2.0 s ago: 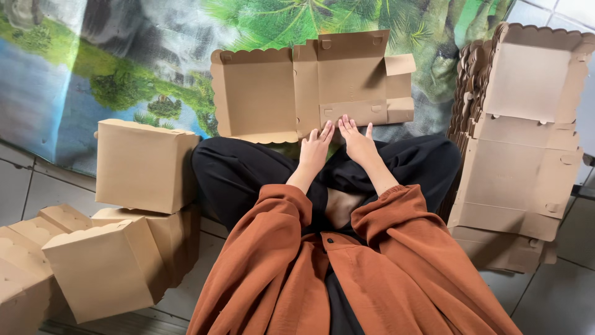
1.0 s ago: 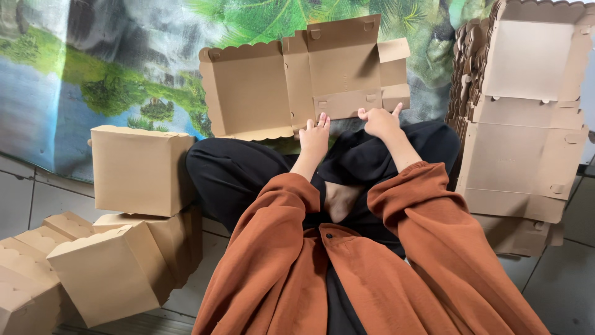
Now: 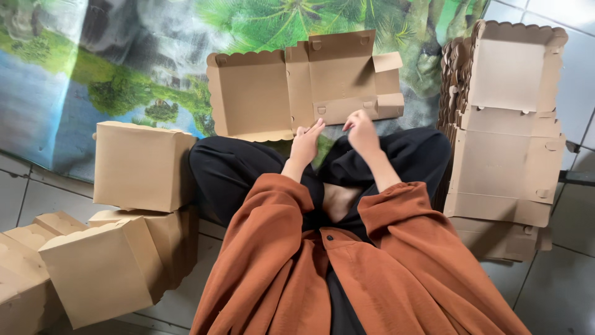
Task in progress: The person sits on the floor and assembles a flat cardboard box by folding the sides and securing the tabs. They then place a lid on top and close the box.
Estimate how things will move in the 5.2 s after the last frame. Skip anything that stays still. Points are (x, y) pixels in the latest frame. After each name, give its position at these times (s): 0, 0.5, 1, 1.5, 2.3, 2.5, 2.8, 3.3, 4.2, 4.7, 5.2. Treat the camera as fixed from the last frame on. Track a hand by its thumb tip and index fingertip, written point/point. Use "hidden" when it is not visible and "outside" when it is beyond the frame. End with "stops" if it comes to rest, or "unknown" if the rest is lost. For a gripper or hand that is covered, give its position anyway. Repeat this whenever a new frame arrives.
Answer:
unfolded brown cardboard box with scalloped lid: (304, 87) (310, 92) (330, 90) (329, 86) (329, 86) (329, 86) (329, 85) (329, 86) (330, 86) (337, 76) (337, 74)
left hand: (310, 144)/(323, 125) (289, 142)/(297, 131) (306, 144)/(314, 128) (310, 144)/(320, 126) (319, 145)/(324, 127) (318, 144)/(323, 126) (319, 144)/(324, 125) (318, 146)/(325, 126) (319, 145)/(325, 126) (300, 149)/(305, 124) (281, 145)/(284, 122)
right hand: (355, 126)/(345, 130) (330, 120)/(324, 123) (337, 157)/(331, 159) (337, 148)/(327, 123) (339, 148)/(327, 126) (341, 149)/(335, 126) (340, 146)/(335, 125) (340, 148)/(336, 126) (337, 150)/(337, 127) (350, 133)/(347, 113) (358, 133)/(350, 113)

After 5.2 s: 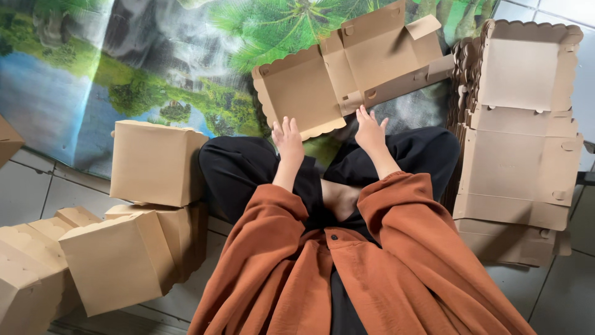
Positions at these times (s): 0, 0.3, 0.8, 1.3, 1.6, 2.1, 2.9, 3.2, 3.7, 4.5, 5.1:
left hand: (290, 143)/(293, 120) (299, 133)/(300, 133) (307, 144)/(309, 143) (320, 141)/(321, 139) (320, 139)/(320, 138) (315, 145)/(309, 142) (326, 153)/(328, 140) (325, 156)/(329, 138) (326, 156)/(330, 141) (327, 156)/(329, 140) (324, 158)/(324, 141)
right hand: (366, 131)/(359, 111) (368, 124)/(368, 111) (363, 123)/(356, 102) (351, 120)/(358, 107) (345, 132)/(338, 119) (355, 138)/(340, 113) (350, 136)/(342, 107) (344, 140)/(336, 118) (335, 149)/(327, 132) (353, 134)/(340, 112) (349, 143)/(339, 115)

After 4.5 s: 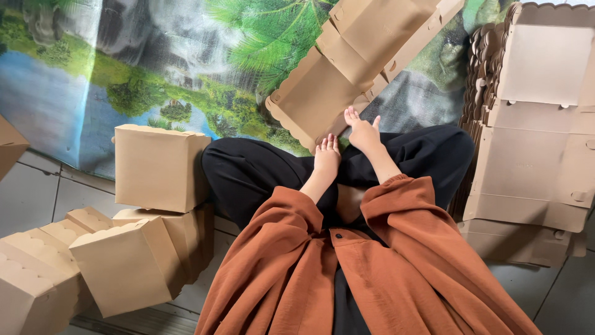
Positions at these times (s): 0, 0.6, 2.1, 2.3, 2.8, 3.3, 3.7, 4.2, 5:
unfolded brown cardboard box with scalloped lid: (351, 60) (351, 59) (345, 55) (339, 51) (335, 42) stops
left hand: (332, 155)/(334, 137) (329, 157)/(329, 140) (334, 150)/(337, 144) (346, 153)/(347, 137) (335, 147)/(338, 128) (334, 148)/(339, 129) (335, 146)/(347, 132) (298, 127)/(292, 106) (301, 138)/(298, 123)
right hand: (359, 134)/(346, 110) (355, 145)/(344, 115) (334, 132)/(354, 118) (347, 131)/(357, 111) (360, 128)/(366, 118) (354, 155)/(349, 134) (352, 152)/(349, 136) (350, 155)/(349, 138) (351, 157)/(349, 138)

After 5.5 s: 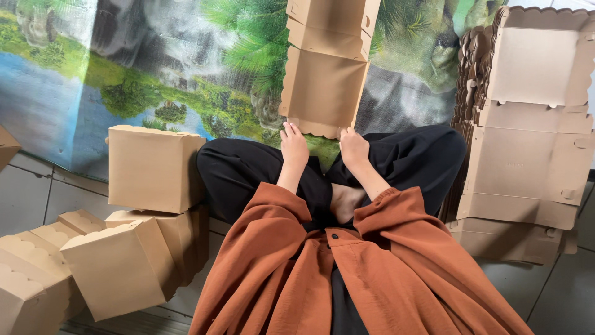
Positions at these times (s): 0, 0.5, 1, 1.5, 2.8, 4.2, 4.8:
unfolded brown cardboard box with scalloped lid: (329, 41) (330, 40) (326, 50) (327, 50) (325, 51) (325, 53) (298, 62)
left hand: (295, 136)/(292, 124) (306, 137)/(302, 126) (317, 129)/(311, 129) (333, 142)/(340, 125) (336, 149)/(323, 124) (311, 140)/(309, 139) (335, 152)/(339, 140)
right hand: (341, 143)/(344, 136) (353, 133)/(352, 127) (361, 120)/(363, 120) (360, 119)/(365, 119) (365, 142)/(356, 125) (360, 139)/(350, 133) (360, 141)/(351, 112)

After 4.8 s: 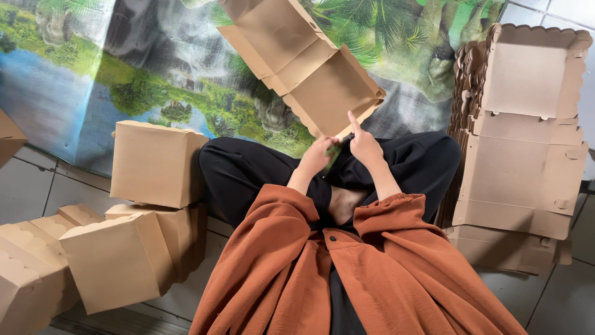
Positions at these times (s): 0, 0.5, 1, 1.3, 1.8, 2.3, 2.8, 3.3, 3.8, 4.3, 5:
unfolded brown cardboard box with scalloped lid: (302, 64) (300, 61) (302, 63) (306, 69) (305, 89) (306, 91) (305, 92) (305, 93) (305, 93) (306, 92) (338, 84)
left hand: (335, 153)/(339, 142) (334, 155)/(341, 136) (338, 160)/(347, 139) (332, 147)/(342, 133) (312, 140)/(317, 123) (313, 144)/(319, 123) (316, 134)/(328, 117) (322, 135)/(329, 118) (321, 134)/(328, 118) (319, 143)/(328, 119) (329, 149)/(320, 116)
right hand: (360, 140)/(352, 113) (345, 129)/(351, 123) (351, 130)/(373, 110) (374, 121)/(389, 95) (389, 110)/(380, 102) (348, 137)/(338, 120) (350, 138)/(335, 111) (363, 132)/(349, 114) (385, 131)/(375, 113) (369, 113)/(363, 104) (360, 130)/(351, 135)

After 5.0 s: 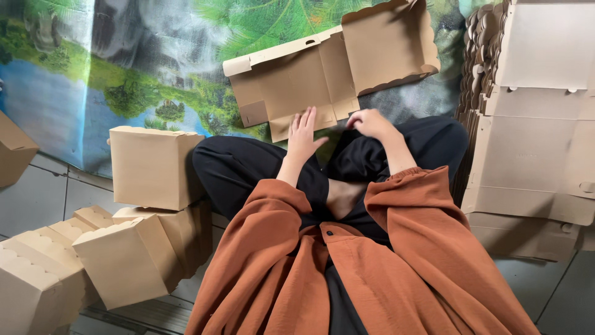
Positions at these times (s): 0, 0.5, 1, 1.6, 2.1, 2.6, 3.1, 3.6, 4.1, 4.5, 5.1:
unfolded brown cardboard box with scalloped lid: (332, 72) (328, 67) (332, 69) (331, 71) (333, 71) (334, 73) (339, 77) (346, 79) (352, 75) (352, 73) (356, 71)
left hand: (326, 142)/(314, 108) (306, 132)/(316, 111) (310, 133)/(325, 115) (308, 131)/(323, 128) (312, 136)/(325, 131) (312, 136)/(324, 131) (303, 127)/(304, 119) (314, 128)/(309, 131) (318, 136)/(322, 135) (319, 134)/(318, 116) (326, 142)/(320, 115)
right hand: (357, 121)/(348, 127) (354, 108)/(343, 101) (342, 106)/(345, 104) (358, 97)/(345, 92) (359, 126)/(338, 102) (349, 122)/(338, 101) (351, 135)/(345, 105) (346, 112)/(353, 115) (357, 111)/(364, 92) (360, 115)/(355, 100) (346, 142)/(324, 121)

